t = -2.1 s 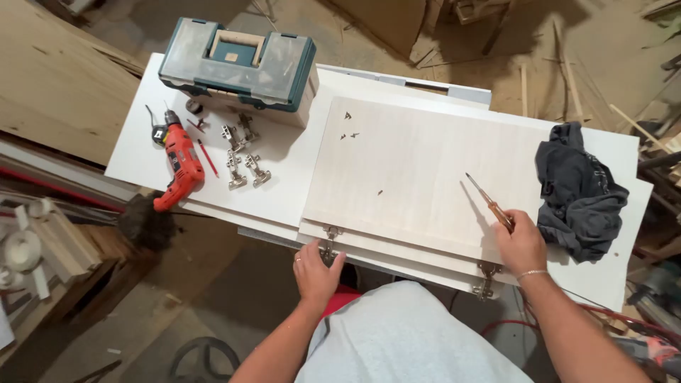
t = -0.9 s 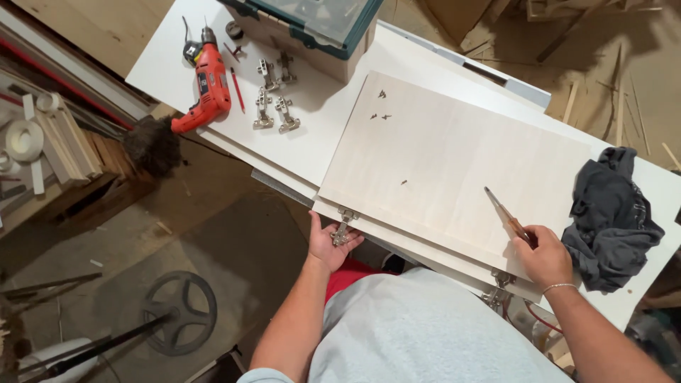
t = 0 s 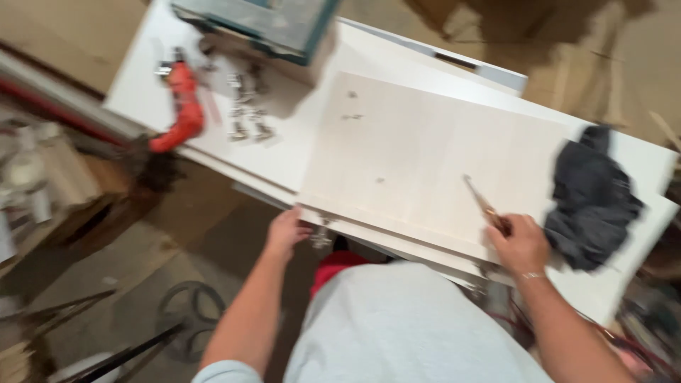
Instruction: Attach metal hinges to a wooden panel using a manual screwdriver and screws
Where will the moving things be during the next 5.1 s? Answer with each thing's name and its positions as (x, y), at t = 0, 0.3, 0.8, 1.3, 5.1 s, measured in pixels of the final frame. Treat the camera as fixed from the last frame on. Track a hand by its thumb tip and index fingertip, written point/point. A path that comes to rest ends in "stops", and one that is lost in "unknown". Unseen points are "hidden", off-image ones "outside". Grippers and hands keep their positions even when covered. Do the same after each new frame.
light wooden panel with hinges: (426, 172) (425, 164) (432, 157) (399, 126) (399, 126)
left hand: (299, 208)/(300, 210) (288, 201)/(290, 205) (297, 178)/(294, 178) (306, 148)/(293, 134) (323, 123)/(328, 121)
right hand: (488, 227)/(503, 220) (534, 243)/(542, 238) (529, 278)/(525, 281) (510, 276)/(509, 278) (429, 241)/(421, 216)

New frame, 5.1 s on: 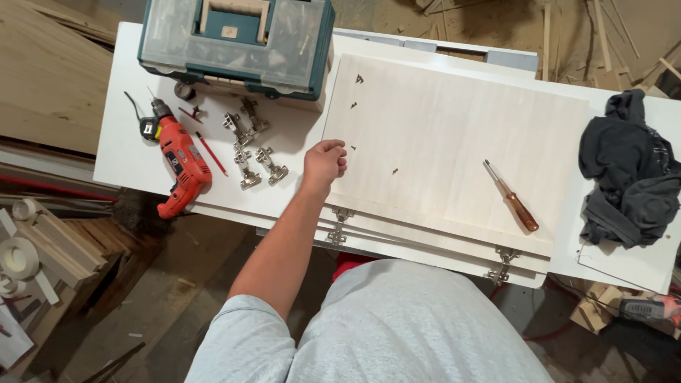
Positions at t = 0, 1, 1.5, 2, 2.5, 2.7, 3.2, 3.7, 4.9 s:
small metal screw: (353, 148) (353, 148) (353, 148) hidden hidden hidden (447, 237) (455, 225) (461, 234)
left hand: (338, 149)/(342, 145) (346, 157)/(345, 159) (345, 150)/(338, 158) (343, 157)/(342, 158) (428, 220)/(422, 224) (446, 230)/(445, 235) (448, 238)/(445, 243) (456, 219)/(451, 229) (461, 234)/(461, 233)
right hand: (612, 357)/(591, 326) (480, 295)/(471, 281) (473, 285)/(465, 274) (467, 282)/(458, 272) (457, 267)/(455, 237) (449, 252)/(446, 231) (447, 245)/(447, 240) (456, 230)/(455, 234) (465, 228)/(465, 236)

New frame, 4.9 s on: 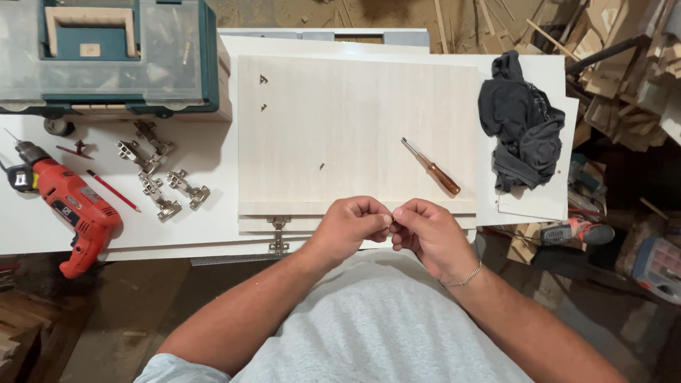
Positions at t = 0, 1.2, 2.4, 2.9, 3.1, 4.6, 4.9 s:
small metal screw: (392, 218) (392, 221) (376, 219) (353, 213) (346, 209) hidden hidden
left hand: (391, 218)/(391, 217) (388, 223)/(389, 223) (372, 220)/(373, 221) (346, 210)/(350, 211) (339, 202)/(342, 204) (303, 209)/(305, 210) (310, 210)/(311, 211)
right hand: (394, 211)/(396, 218) (396, 219)/(395, 223) (376, 220)/(376, 215) (353, 211)/(352, 213) (348, 204)/(349, 207) (326, 166)/(324, 164) (326, 168)/(322, 161)

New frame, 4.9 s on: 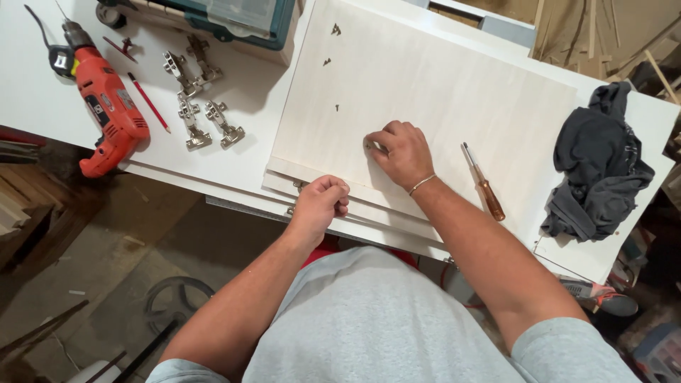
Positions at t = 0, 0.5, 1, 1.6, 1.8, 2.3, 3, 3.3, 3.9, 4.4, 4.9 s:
small metal screw: (368, 145) (367, 146) (365, 147) (365, 146) (365, 145) (364, 146) (407, 165) (433, 177) (408, 163) (394, 155) (394, 155)
left hand: (345, 189)/(346, 191) (349, 191)/(348, 193) (344, 196)/(343, 198) (335, 197)/(336, 199) (336, 196)/(337, 198) (335, 198)/(335, 200) (336, 200)/(336, 202) (339, 198)/(339, 200) (341, 197)/(342, 198) (353, 195)/(354, 195) (376, 202)/(379, 203)
right hand: (373, 149)/(371, 141) (371, 154)/(374, 147) (372, 155)/(376, 145) (368, 147)/(374, 148) (375, 144)/(377, 143) (368, 149)/(372, 143) (377, 148)/(378, 143) (439, 171)/(432, 171) (396, 159)/(396, 157) (374, 188)/(379, 176) (389, 199)/(388, 187)

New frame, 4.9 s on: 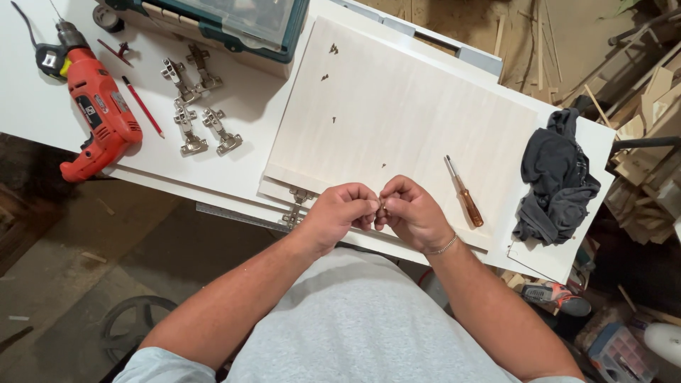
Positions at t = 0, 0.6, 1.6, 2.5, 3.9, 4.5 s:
long thin wooden strip: (376, 206) (376, 206) (376, 206) (376, 206) (380, 206) (406, 222)
small metal screw: (381, 204) (384, 204) (383, 201) hidden (329, 155) (329, 155)
left hand: (376, 205)/(378, 206) (380, 205)/(381, 207) (377, 200)/(380, 200) (340, 195)/(342, 194) (260, 143)/(264, 138) (266, 164)/(271, 156)
right hand: (385, 204)/(383, 192) (387, 203)/(388, 195) (389, 197)/(392, 190) (372, 193)/(372, 187) (332, 198)/(333, 181) (340, 199)/(335, 185)

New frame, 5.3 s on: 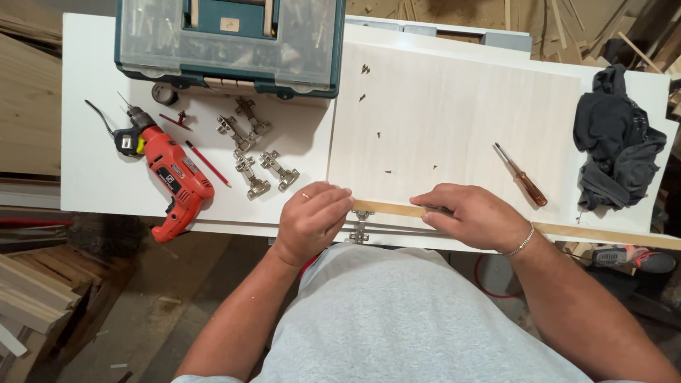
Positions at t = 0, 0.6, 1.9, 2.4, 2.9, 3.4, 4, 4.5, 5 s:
screwdriver with amber handle: (520, 176) (520, 176) (520, 176) (520, 176) (520, 176) (520, 176) (520, 176) (520, 176) (538, 180)
long thin wooden strip: (511, 222) (516, 217) (569, 193) (567, 195) (558, 199) (499, 159) (444, 206) (447, 207) (440, 210)
left hand: (353, 202)/(358, 205) (356, 183)/(358, 178) (380, 177)/(387, 175) (381, 188)/(385, 185) (375, 192)/(382, 193) (343, 201)/(352, 196) (347, 213)/(345, 211) (351, 211)/(348, 208) (393, 211)/(389, 209)
right hand: (427, 216)/(413, 203) (425, 202)/(413, 195) (475, 190)/(453, 178) (472, 196)/(453, 184) (469, 206)/(449, 187) (434, 169)/(426, 152) (389, 205)/(384, 193) (455, 226)/(455, 210) (519, 195)/(529, 183)

